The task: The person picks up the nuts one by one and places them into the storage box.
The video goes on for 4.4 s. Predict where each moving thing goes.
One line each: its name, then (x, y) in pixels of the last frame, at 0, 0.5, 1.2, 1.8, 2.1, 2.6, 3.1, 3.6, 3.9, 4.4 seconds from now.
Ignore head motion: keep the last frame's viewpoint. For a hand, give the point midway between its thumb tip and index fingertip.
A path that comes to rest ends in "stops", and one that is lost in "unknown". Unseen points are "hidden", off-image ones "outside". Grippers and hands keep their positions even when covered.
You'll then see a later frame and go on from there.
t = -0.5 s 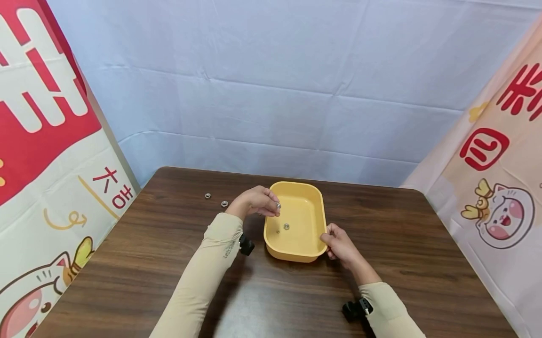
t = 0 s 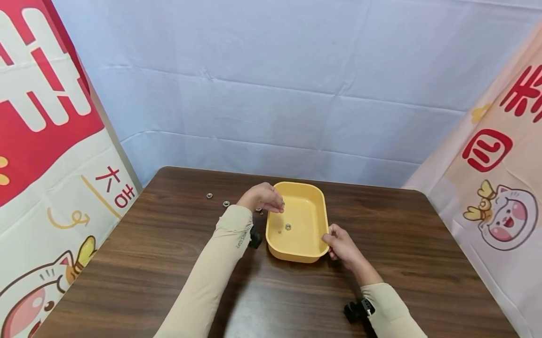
silver metal nut: (283, 205) hidden hidden (294, 223) stops
left hand: (290, 203) (292, 204) (296, 218) (298, 217) (304, 216) (307, 223) (301, 221) (289, 218) (281, 218) (271, 221)

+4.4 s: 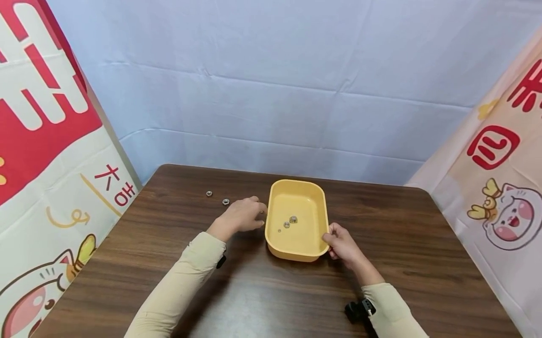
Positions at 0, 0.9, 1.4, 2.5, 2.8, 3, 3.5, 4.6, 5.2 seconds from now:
silver metal nut: (222, 248) (222, 248) (222, 248) (222, 248) (222, 248) (222, 248) (223, 248) (226, 240) (230, 236)
left hand: (271, 219) (248, 231) (243, 237) (226, 247) (226, 246) (228, 246) (230, 251) (232, 244) (237, 238)

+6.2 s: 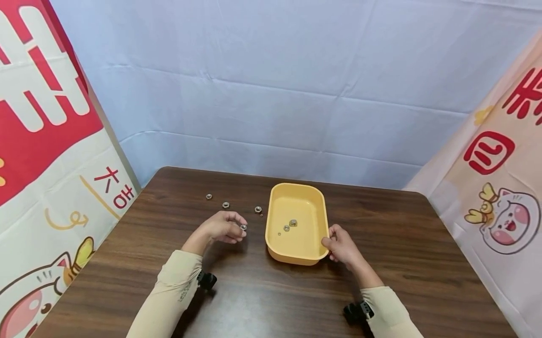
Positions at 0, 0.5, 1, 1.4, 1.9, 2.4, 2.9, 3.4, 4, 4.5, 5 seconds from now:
silver metal nut: (244, 227) (254, 225) (262, 221) (267, 219) (271, 216) (275, 214) (281, 215) (286, 217) hidden hidden hidden
left hand: (252, 230) (261, 228) (270, 224) (275, 222) (279, 219) (283, 218) (288, 217) (293, 219) (295, 217) (293, 216) (294, 225)

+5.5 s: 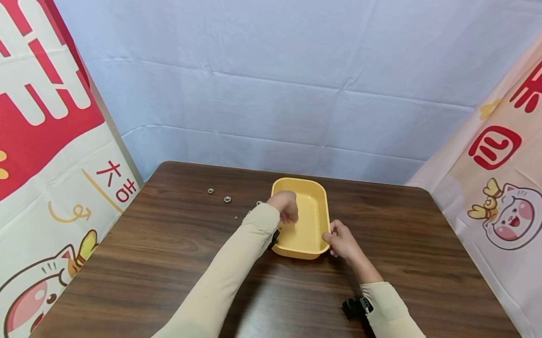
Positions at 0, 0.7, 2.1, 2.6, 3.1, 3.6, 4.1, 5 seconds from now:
left hand: (301, 218) (306, 216) (285, 207) (275, 207) (269, 207) stops

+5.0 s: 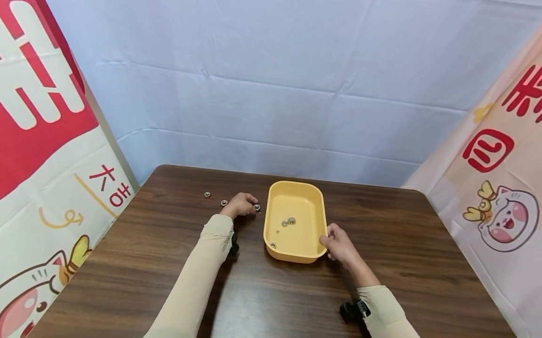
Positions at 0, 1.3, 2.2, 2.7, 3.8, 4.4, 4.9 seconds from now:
silver metal nut: (257, 207) (257, 207) (255, 207) (257, 209) (268, 204) (274, 205) (278, 207)
left hand: (262, 208) (263, 210) (261, 208) (265, 210) (275, 208) (281, 209) (285, 210)

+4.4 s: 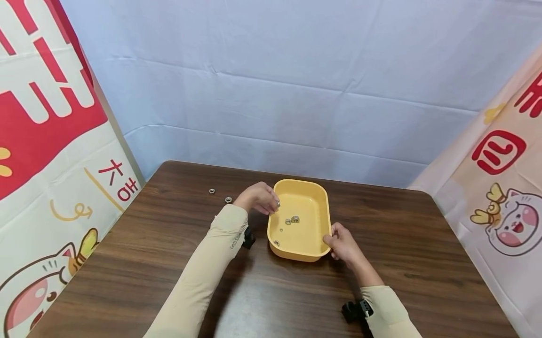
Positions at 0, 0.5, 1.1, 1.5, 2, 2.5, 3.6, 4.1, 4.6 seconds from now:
silver metal nut: (278, 203) (282, 205) hidden hidden hidden (288, 232) stops
left hand: (285, 207) (289, 208) (291, 213) (295, 216) (297, 225) (298, 221) (305, 218) (298, 215) (286, 213)

